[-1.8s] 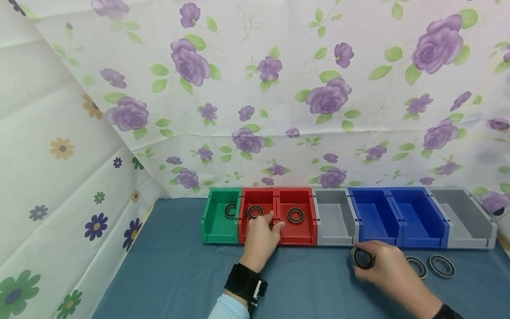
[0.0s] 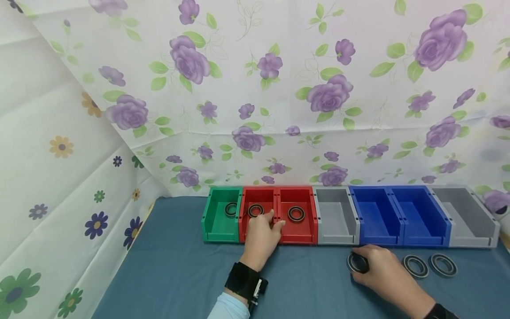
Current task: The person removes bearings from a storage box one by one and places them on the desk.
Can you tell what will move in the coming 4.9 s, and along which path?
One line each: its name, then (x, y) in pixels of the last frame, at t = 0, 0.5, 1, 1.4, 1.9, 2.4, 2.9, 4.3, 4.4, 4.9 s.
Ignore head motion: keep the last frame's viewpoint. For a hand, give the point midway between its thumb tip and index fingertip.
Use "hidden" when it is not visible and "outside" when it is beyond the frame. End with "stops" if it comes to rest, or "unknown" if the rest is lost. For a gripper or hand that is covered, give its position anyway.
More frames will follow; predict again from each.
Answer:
left hand: (277, 214) (276, 214) (276, 213) (276, 213) (276, 213) (276, 213) (286, 201) (304, 215) (304, 215) (301, 223)
right hand: (345, 261) (346, 240) (347, 215) (350, 207) (351, 218) stops

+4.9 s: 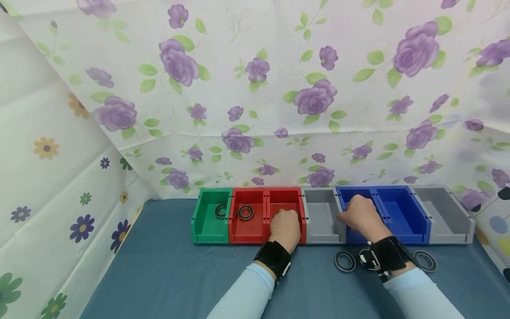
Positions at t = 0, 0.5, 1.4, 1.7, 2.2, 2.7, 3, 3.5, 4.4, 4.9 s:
black and silver ring bearing: hidden hidden (295, 221) (303, 231) (316, 248) (321, 260) stops
left hand: (290, 223) (290, 224) (297, 216) (304, 226) (318, 244) (322, 259) (321, 260) (321, 261) (315, 236) (268, 194)

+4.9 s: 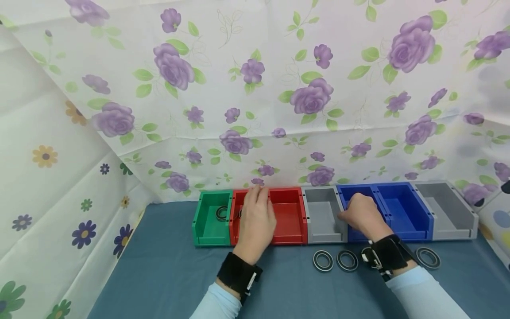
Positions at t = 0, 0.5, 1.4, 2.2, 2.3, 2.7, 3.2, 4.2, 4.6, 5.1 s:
black and silver ring bearing: (241, 214) hidden hidden hidden hidden (256, 221) (252, 205) (270, 211) (280, 220) (292, 237)
left hand: (268, 194) (253, 200) (255, 211) (256, 218) (257, 219) (256, 220) (253, 200) (276, 207) (285, 217) (298, 235)

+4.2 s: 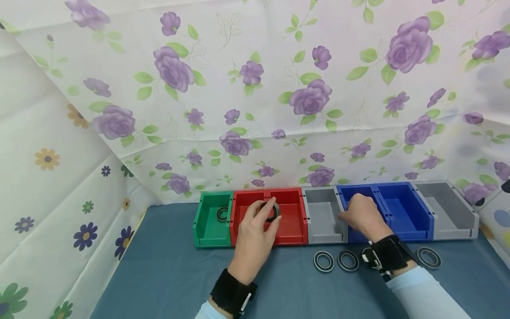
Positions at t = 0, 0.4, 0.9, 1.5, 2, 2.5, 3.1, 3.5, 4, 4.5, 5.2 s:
black and silver ring bearing: (270, 212) (280, 221) (292, 238) (298, 256) (301, 263) stops
left hand: (276, 207) (285, 218) (298, 235) (302, 253) (304, 263) (303, 264) (302, 264) (302, 263) (289, 235) (236, 202) (220, 206)

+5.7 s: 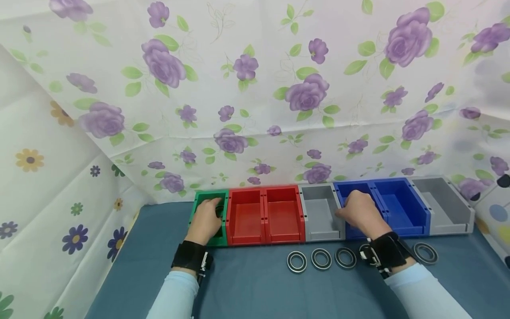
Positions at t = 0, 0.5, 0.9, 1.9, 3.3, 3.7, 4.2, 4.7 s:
black and silver ring bearing: (219, 212) hidden hidden (218, 215) (232, 205) (244, 217) (260, 245) hidden
left hand: (219, 206) (219, 209) (220, 210) (219, 212) (237, 198) (250, 213) (265, 242) unknown

